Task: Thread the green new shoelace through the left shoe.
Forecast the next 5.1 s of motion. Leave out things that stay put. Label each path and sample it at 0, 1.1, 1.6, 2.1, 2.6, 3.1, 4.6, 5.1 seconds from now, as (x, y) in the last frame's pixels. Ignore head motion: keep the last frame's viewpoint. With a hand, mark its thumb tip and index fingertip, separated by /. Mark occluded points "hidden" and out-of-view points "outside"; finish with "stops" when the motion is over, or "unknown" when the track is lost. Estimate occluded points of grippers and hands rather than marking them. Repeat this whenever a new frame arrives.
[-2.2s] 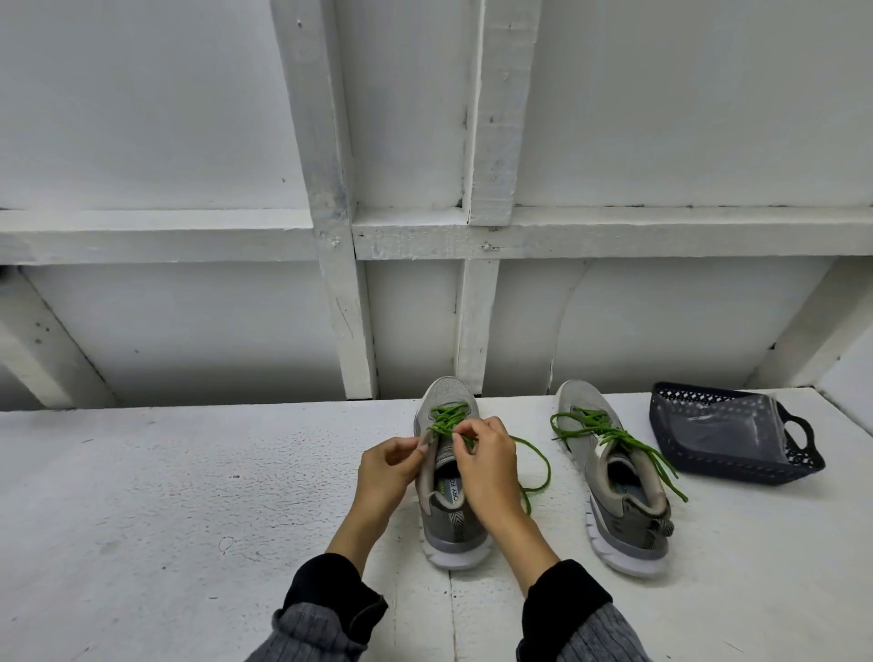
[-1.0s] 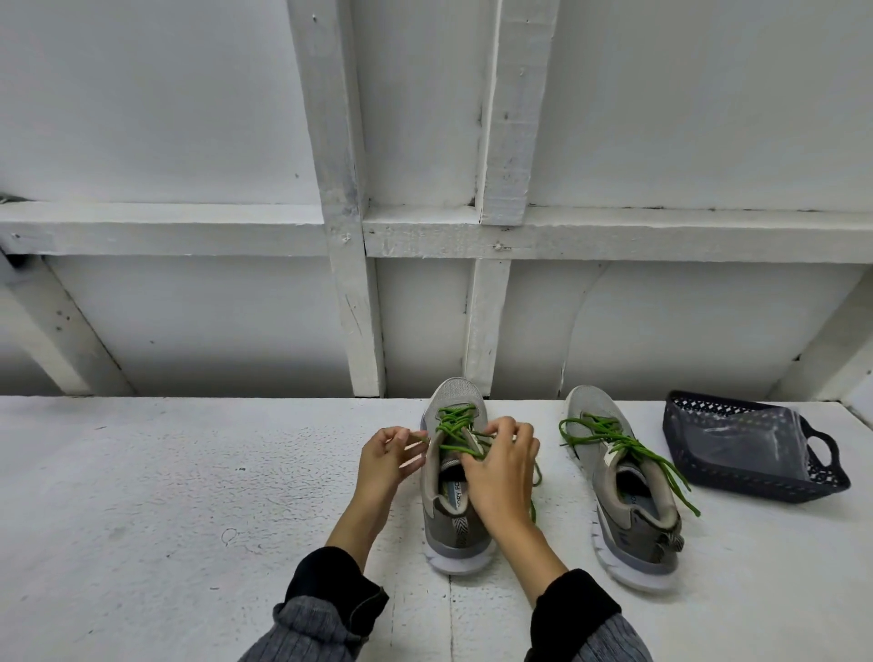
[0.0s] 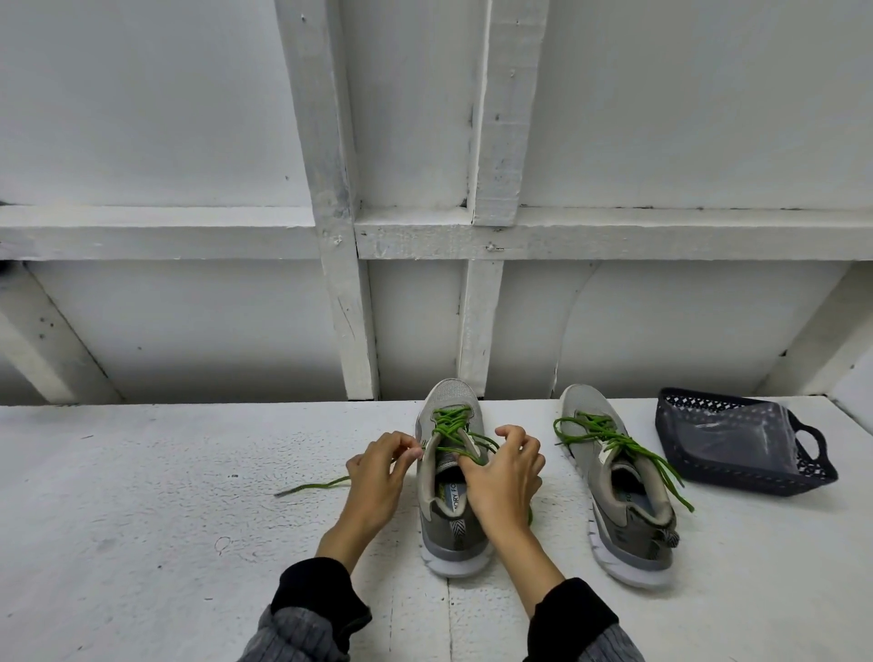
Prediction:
left hand: (418, 443)/(419, 455) (424, 436)/(419, 455) (410, 439)/(414, 460) (427, 415)/(437, 411) (438, 414)/(441, 417) (432, 420)/(439, 422) (428, 421)/(436, 423) (430, 423)/(436, 429)
right hand: (459, 454)/(497, 433) (480, 439)/(478, 448) (495, 440)/(487, 453) (478, 416)/(468, 411) (469, 416)/(461, 415) (469, 424)/(463, 420) stops

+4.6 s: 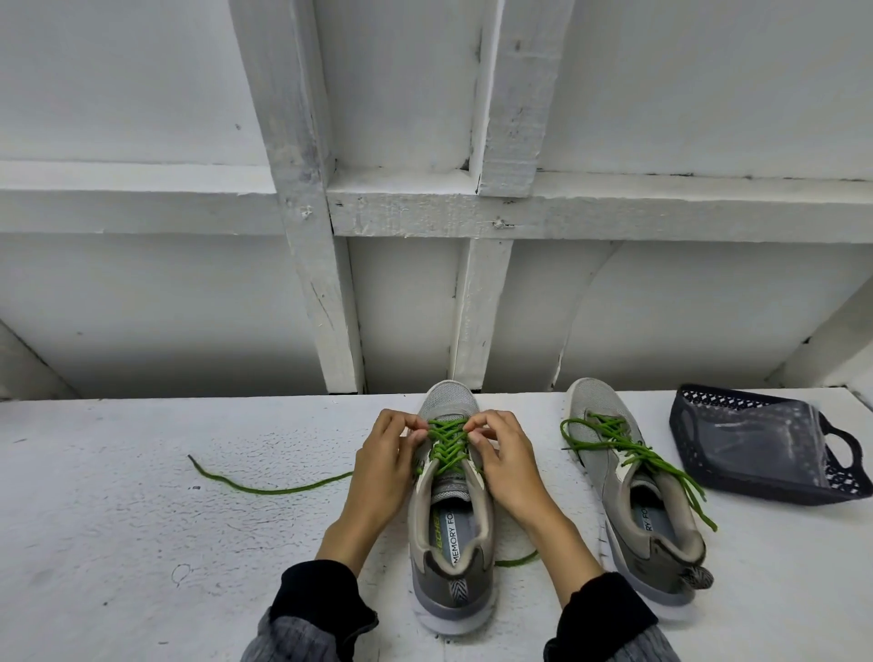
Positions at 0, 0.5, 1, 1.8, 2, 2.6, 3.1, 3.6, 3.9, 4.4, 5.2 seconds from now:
left hand: (420, 428)/(429, 431) (422, 430)/(429, 436) (427, 442)/(431, 441) (432, 446)/(437, 443) (433, 441)/(436, 442) (427, 443)/(436, 441) (418, 437)/(425, 445) (424, 445)/(430, 445) (419, 445)/(422, 425) (419, 442)/(428, 446) (428, 438)/(420, 444)

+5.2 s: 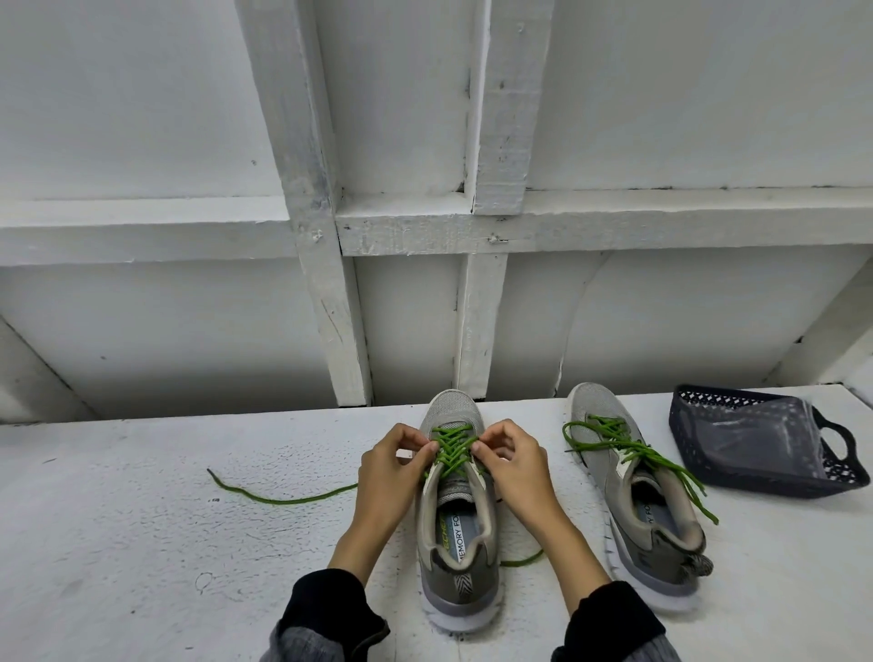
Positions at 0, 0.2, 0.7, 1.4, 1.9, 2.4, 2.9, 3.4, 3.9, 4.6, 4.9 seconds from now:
left hand: (435, 443)/(428, 449) (434, 453)/(433, 458) (437, 453)/(442, 454) (433, 459)/(440, 455) (428, 447)/(431, 449) (425, 454)/(432, 457) (421, 456)/(433, 457) (419, 443)/(426, 440) (422, 452)/(434, 450) (428, 450)/(432, 459) (432, 450)/(431, 457)
right hand: (471, 445)/(477, 445) (473, 453)/(464, 449) (471, 446)/(464, 451) (473, 456)/(462, 447) (477, 445)/(470, 446) (476, 447)/(471, 451) (476, 450)/(468, 454) (467, 441)/(462, 441) (465, 450)/(454, 442) (467, 444)/(460, 452) (472, 439)/(465, 449)

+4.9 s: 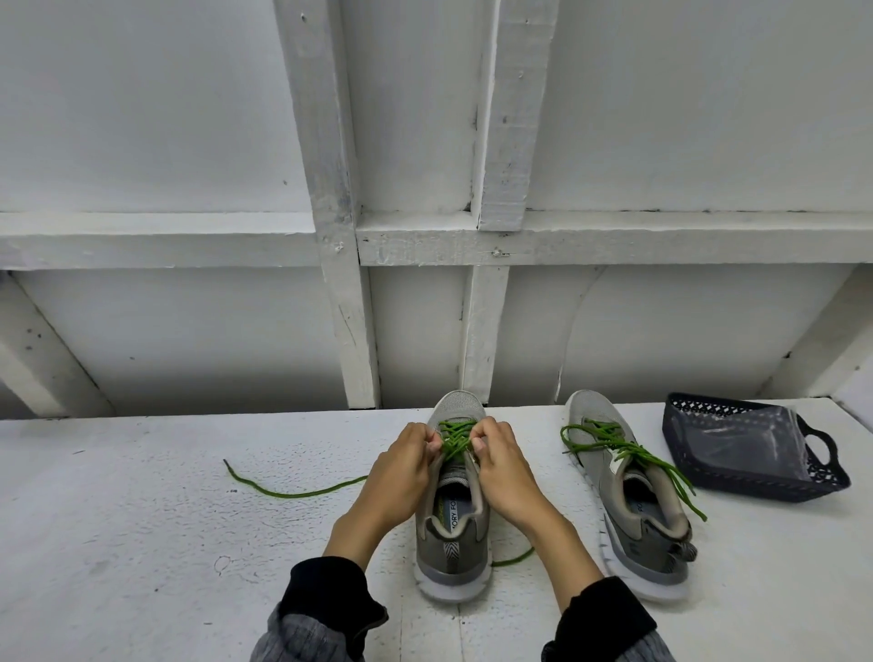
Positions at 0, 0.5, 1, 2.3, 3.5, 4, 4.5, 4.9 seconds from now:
left hand: (438, 444)/(437, 450) (429, 445)/(438, 449) (431, 452)/(442, 452) (428, 455)/(429, 474) (387, 436)/(399, 454) (430, 453)/(427, 451) (443, 470)/(455, 469) (436, 500)/(436, 487)
right hand: (475, 435)/(468, 444) (475, 445)/(466, 447) (473, 450)/(464, 443) (486, 460)/(477, 457) (515, 431)/(506, 452) (482, 449)/(479, 446) (478, 464)/(487, 465) (478, 466)/(485, 471)

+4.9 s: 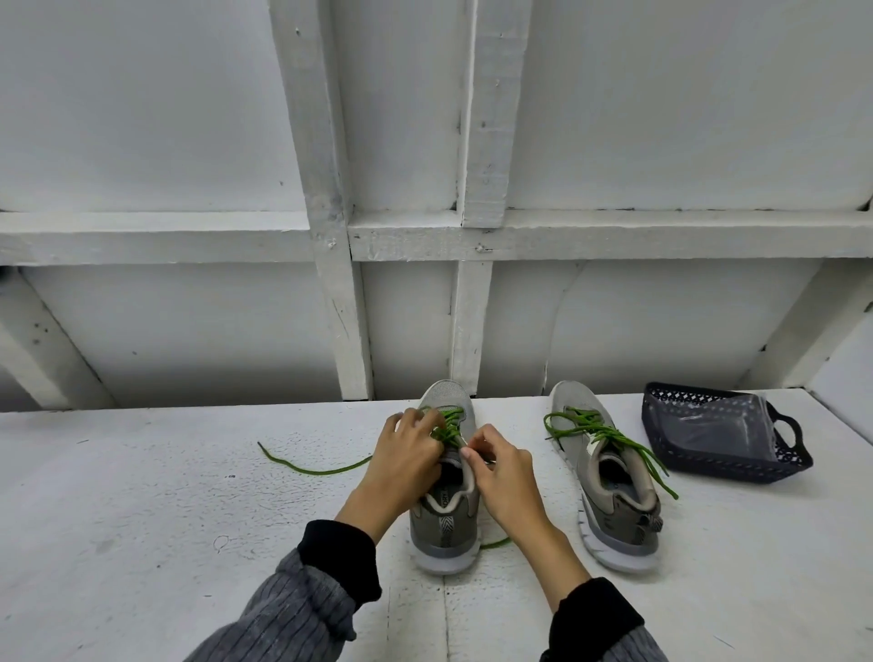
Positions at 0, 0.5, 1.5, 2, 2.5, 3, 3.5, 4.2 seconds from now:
left hand: (425, 481)/(424, 469) (442, 453)/(435, 447) (437, 456)/(436, 450) (436, 451)/(432, 451) (443, 443)/(443, 437) (446, 449)/(445, 435) (409, 431)/(420, 428) (418, 375)/(434, 378)
right hand: (463, 447)/(469, 452) (451, 457)/(452, 443) (466, 456)/(467, 449) (466, 456)/(464, 446) (467, 443)/(468, 440) (464, 446)/(466, 441) (493, 439)/(487, 428) (507, 364)/(481, 378)

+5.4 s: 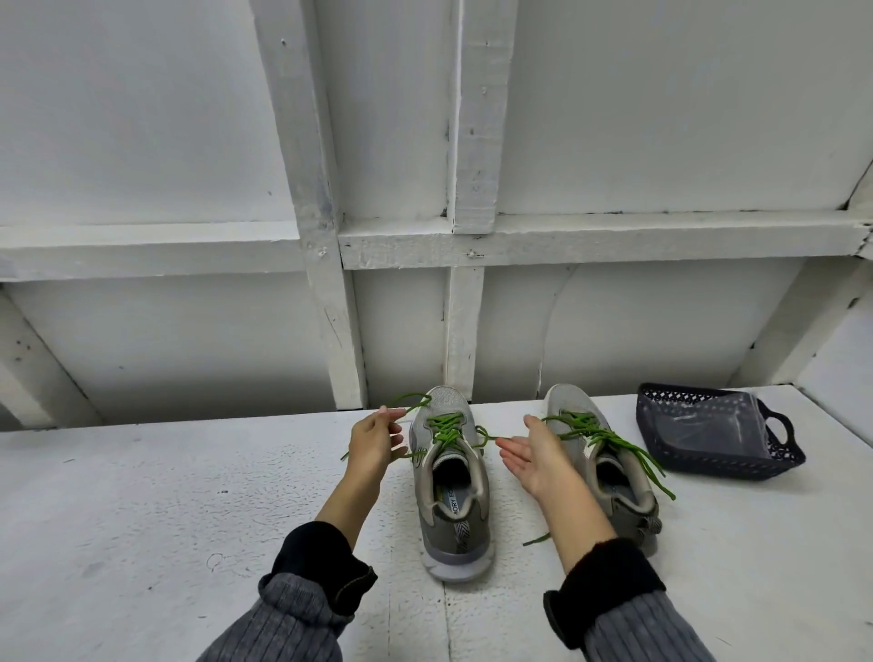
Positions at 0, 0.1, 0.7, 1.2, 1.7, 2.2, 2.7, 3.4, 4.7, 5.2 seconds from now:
green shoelace: (446, 430) (446, 429) (445, 430) (445, 430) (449, 428) (453, 427) (448, 426) (451, 425) (448, 450) (445, 434)
left hand: (382, 407)/(407, 413) (381, 411)/(396, 407) (407, 300)/(425, 307) (406, 334)/(413, 344) (440, 368)/(445, 364) (445, 412)/(444, 426) (422, 389)/(420, 409) (439, 391)/(459, 421) (414, 435)/(416, 470) (385, 413)/(362, 451)
right hand: (520, 416)/(503, 436) (505, 411)/(500, 425) (507, 278)/(494, 302) (505, 351)/(506, 376) (471, 427)/(467, 428) (484, 400)/(469, 401) (463, 430)/(458, 427) (463, 417)/(465, 410) (497, 454)/(483, 450) (550, 400)/(543, 415)

